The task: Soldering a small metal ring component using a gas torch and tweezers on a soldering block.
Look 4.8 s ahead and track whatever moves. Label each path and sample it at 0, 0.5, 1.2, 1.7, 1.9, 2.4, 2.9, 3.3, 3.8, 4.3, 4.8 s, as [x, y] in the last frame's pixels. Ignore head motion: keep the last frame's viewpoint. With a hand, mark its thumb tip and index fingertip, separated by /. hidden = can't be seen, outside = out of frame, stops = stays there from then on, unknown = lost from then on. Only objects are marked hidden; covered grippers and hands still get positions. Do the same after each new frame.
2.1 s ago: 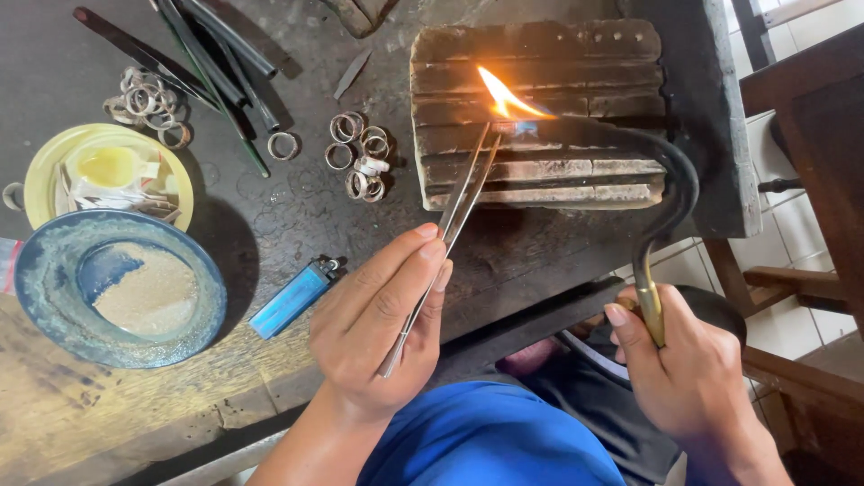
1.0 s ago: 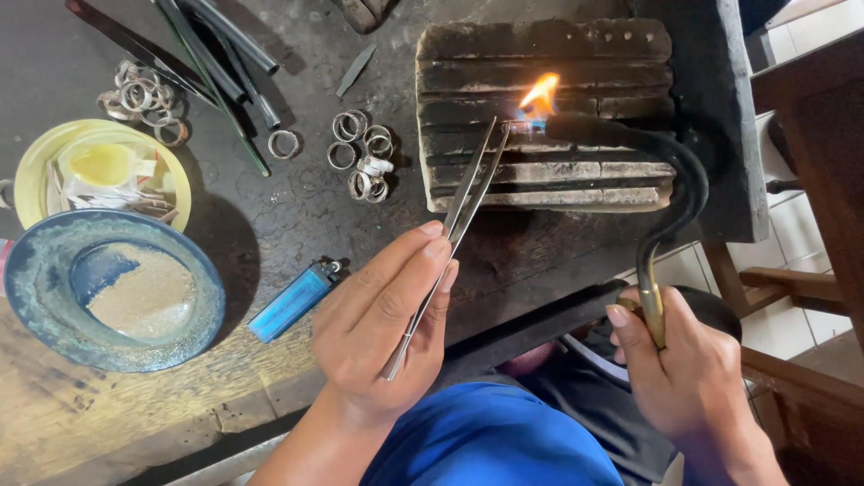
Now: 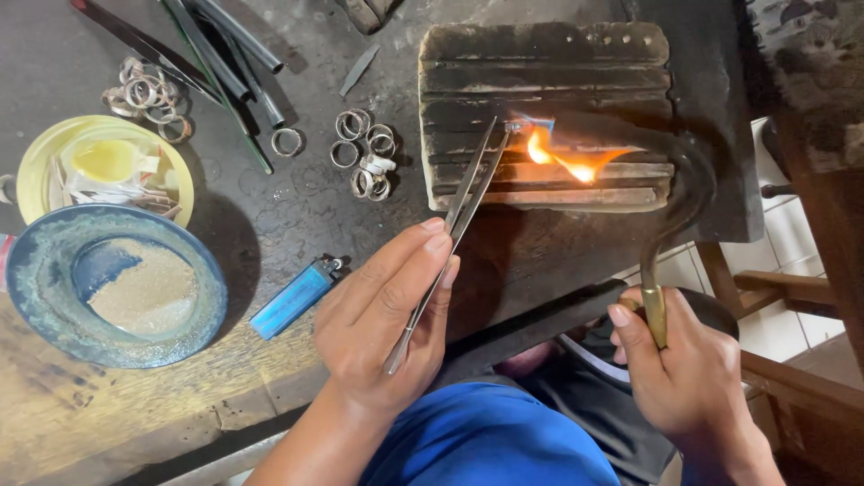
long steel tweezers: [447, 248] [451, 271] [476, 257] [476, 249] [473, 248] stops
gas torch with curved black neck and brass handle: [649, 250] [669, 266] [673, 275] [671, 265] [674, 262] [669, 270] [674, 273] [673, 275] [673, 272] [678, 280] [687, 272]
left hand: [450, 259]/[445, 246] [452, 295]/[446, 270] [477, 286]/[474, 267] [476, 271]/[476, 249] [471, 272]/[470, 246] [471, 279]/[467, 256] [471, 278]/[468, 259] [474, 280]/[472, 261] [476, 281]/[472, 258] [467, 287]/[463, 265] [469, 287]/[463, 262]
right hand: [624, 312]/[624, 310] [638, 329]/[638, 328] [639, 335]/[647, 324] [639, 325]/[640, 319] [640, 322]/[643, 316] [637, 328]/[647, 317] [643, 329]/[649, 325] [642, 332]/[649, 325] [642, 331]/[650, 323] [646, 330]/[655, 315] [652, 323]/[657, 312]

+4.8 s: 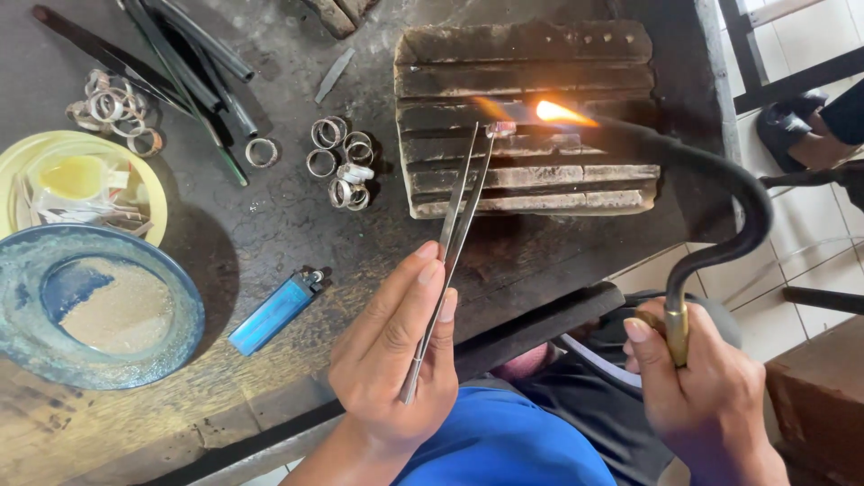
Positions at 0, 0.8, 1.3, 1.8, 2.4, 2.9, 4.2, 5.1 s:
long steel tweezers: [447, 263] [455, 261] [460, 254] [464, 250] [454, 257] stops
gas torch with curved black neck and brass handle: [678, 273] [676, 267] [670, 267] [659, 269] [657, 272] stops
left hand: [449, 299]/[440, 273] [455, 295]/[447, 270] [457, 289]/[450, 264] [463, 285]/[456, 259] [453, 290]/[445, 264] [461, 291]/[456, 270] [459, 294]/[453, 273] [462, 289]/[457, 267]

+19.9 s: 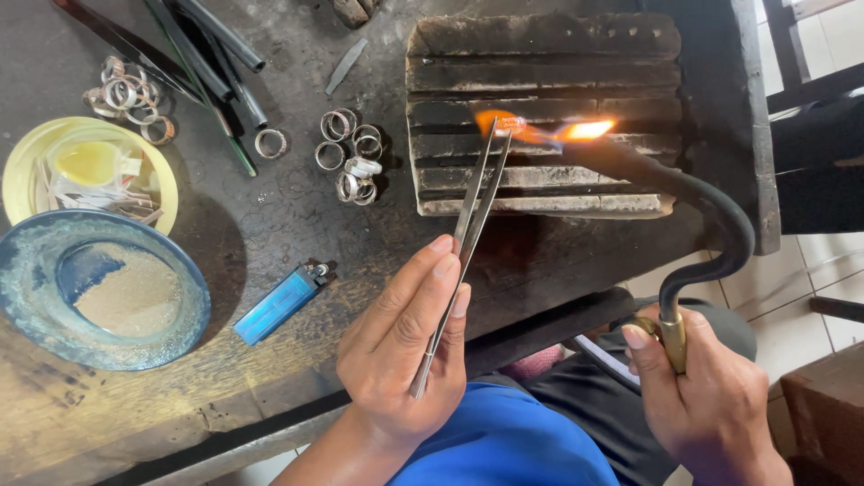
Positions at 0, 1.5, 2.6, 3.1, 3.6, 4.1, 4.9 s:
gas torch with curved black neck and brass handle: [670, 282] [671, 278] [687, 283] stops
right hand: [642, 334]/[649, 318] [649, 340]/[660, 320] [660, 345]/[676, 323] stops

